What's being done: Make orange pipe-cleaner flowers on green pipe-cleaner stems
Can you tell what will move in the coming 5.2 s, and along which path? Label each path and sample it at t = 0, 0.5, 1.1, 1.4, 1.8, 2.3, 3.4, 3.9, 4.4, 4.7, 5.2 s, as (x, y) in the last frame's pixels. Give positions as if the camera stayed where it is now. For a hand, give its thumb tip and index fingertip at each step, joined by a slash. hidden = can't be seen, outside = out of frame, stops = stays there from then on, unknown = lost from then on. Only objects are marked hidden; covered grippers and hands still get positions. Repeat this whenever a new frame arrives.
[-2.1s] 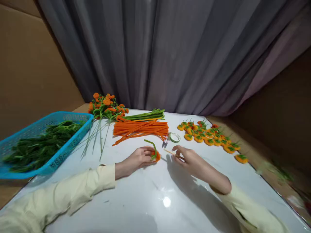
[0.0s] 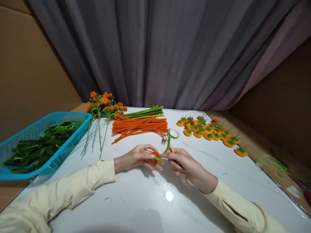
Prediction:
orange pipe-cleaner flower with green stem: (157, 159) (158, 159) (155, 149) (156, 151) (157, 154) (155, 153) (157, 153) (156, 150) (154, 147) (154, 147) (156, 154)
thin wooden stick: (179, 166) (182, 179) (179, 167) (177, 171) (177, 172) (176, 168) hidden hidden (174, 162) (177, 156) hidden
left hand: (156, 156)/(157, 155) (157, 156)/(158, 155) (157, 153)/(156, 147) (157, 153)/(158, 148) (157, 151)/(159, 148) (156, 148)/(157, 148) (155, 152)/(161, 148) (156, 148)/(159, 151) (156, 145)/(157, 148) (154, 145)/(157, 147) (157, 150)/(160, 156)
right hand: (161, 154)/(170, 160) (163, 156)/(174, 162) (163, 152)/(160, 161) (163, 158)/(156, 149) (163, 163)/(152, 157) (165, 158)/(155, 157) (173, 163)/(155, 146) (174, 163)/(154, 147) (165, 153)/(157, 145) (174, 156)/(173, 161) (168, 158)/(165, 156)

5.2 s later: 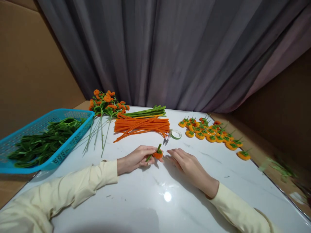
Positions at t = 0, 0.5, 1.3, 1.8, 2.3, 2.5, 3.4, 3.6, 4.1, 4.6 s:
orange pipe-cleaner flower with green stem: (158, 154) (158, 165) (165, 165) (161, 164) (162, 168) (161, 168) (163, 166) stops
left hand: (159, 150)/(162, 156) (162, 158)/(162, 160) (164, 161)/(167, 164) (160, 159)/(163, 163) (161, 167)/(165, 164) (161, 168)/(164, 163) (161, 160)/(168, 162) (163, 161)/(168, 165) (162, 163)/(166, 160) (162, 164)/(164, 159)
right hand: (170, 158)/(167, 156) (168, 173)/(164, 170) (172, 170)/(166, 166) (175, 170)/(165, 164) (174, 172)/(165, 166) (171, 172)/(165, 168) (174, 172)/(166, 166) (175, 173)/(167, 168) (173, 171)/(165, 167) (175, 170)/(167, 166)

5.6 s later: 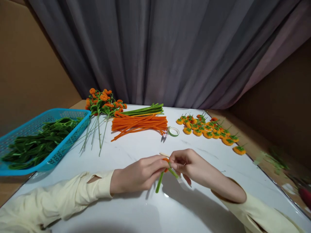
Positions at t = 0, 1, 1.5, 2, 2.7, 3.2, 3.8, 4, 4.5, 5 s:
orange pipe-cleaner flower with green stem: (166, 166) (166, 158) (166, 160) (165, 161) (166, 153) (166, 175) (168, 176) (168, 174) (169, 172) (168, 169)
left hand: (163, 171)/(173, 173) (161, 159)/(161, 165) (163, 154)/(162, 159) (164, 156)/(160, 161) (165, 146)/(164, 151) (165, 161)/(165, 159) (170, 170)/(170, 179) (169, 166)/(173, 172) (171, 169)/(174, 168) (169, 169)/(168, 166)
right hand: (171, 165)/(173, 171) (179, 161)/(175, 168) (174, 153)/(170, 159) (172, 154)/(169, 160) (172, 153)/(174, 159) (184, 160)/(181, 163) (169, 173)/(172, 179) (173, 169)/(174, 177) (175, 163)/(178, 174) (175, 161)/(177, 172)

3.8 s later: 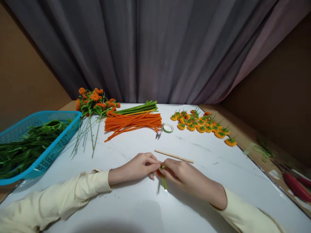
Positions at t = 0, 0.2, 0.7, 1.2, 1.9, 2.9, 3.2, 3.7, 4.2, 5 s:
orange pipe-cleaner flower with green stem: (161, 172) (162, 170) (162, 168) (161, 165) (158, 154) (155, 148) (158, 152) stops
thin wooden stick: (174, 157) (174, 157) (174, 157) (174, 157) (180, 156) (177, 173) (176, 175) (177, 174) (179, 177) (182, 179)
left hand: (163, 166)/(164, 175) (163, 163)/(167, 167) (164, 165)/(167, 164) (162, 165)/(161, 163) (159, 158)/(156, 153) (155, 151)/(153, 147) (157, 158)/(156, 150) (158, 154)/(162, 152) (160, 157)/(158, 150) (161, 156)/(158, 150)
right hand: (162, 170)/(166, 175) (166, 165)/(167, 173) (167, 159)/(171, 170) (167, 157)/(170, 168) (175, 160)/(168, 156) (165, 156)/(157, 161) (164, 156)/(156, 164) (165, 158)/(155, 148) (164, 159)/(157, 147) (163, 162)/(157, 161)

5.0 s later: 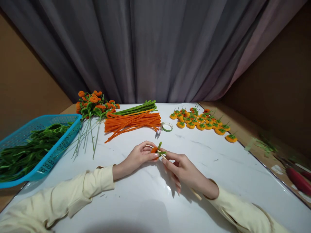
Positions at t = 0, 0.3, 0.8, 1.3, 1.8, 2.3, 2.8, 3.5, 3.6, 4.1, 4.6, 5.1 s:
orange pipe-cleaner flower with green stem: (156, 151) (156, 152) (157, 155) (157, 151) (155, 148) (154, 152) (155, 161) (157, 164) (157, 165) (159, 165) (161, 160) (162, 162)
thin wooden stick: (180, 176) hidden hidden hidden (181, 169) (179, 154) stops
left hand: (159, 155)/(157, 149) (159, 156)/(156, 150) (159, 153)/(159, 153) (160, 154)/(160, 149) (157, 148)/(160, 144) (152, 147)/(158, 151) (159, 158)/(159, 164) (156, 160)/(156, 163) (156, 161)/(155, 163) (157, 162)/(153, 164) (161, 163)/(163, 163) (164, 168)/(167, 164)
right hand: (161, 160)/(155, 160) (164, 160)/(164, 170) (166, 161)/(163, 170) (163, 158)/(160, 166) (165, 153)/(162, 145) (170, 151)/(166, 153) (166, 162)/(157, 161) (169, 167)/(160, 164) (170, 170)/(160, 165) (170, 168)/(161, 166) (172, 164)/(168, 168) (174, 165)/(174, 171)

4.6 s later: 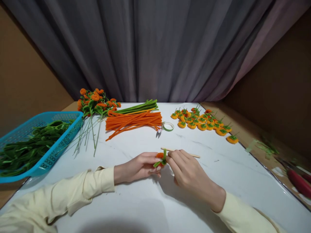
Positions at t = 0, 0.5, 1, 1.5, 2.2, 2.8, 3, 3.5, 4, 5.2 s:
left hand: (161, 162)/(163, 162) (164, 167)/(167, 163) (162, 152)/(164, 171) (161, 154)/(164, 169) (160, 157)/(163, 153) (160, 156)/(161, 156) (161, 159)/(161, 154) (160, 167)/(165, 161) (162, 159)/(164, 158) (160, 159)/(162, 155)
right hand: (173, 163)/(168, 168) (174, 164)/(174, 170) (182, 164)/(167, 160) (177, 160)/(168, 163) (167, 160)/(165, 164) (169, 160)/(163, 161) (172, 158)/(164, 152) (168, 162)/(165, 167) (172, 160)/(164, 159) (160, 165)/(167, 170)

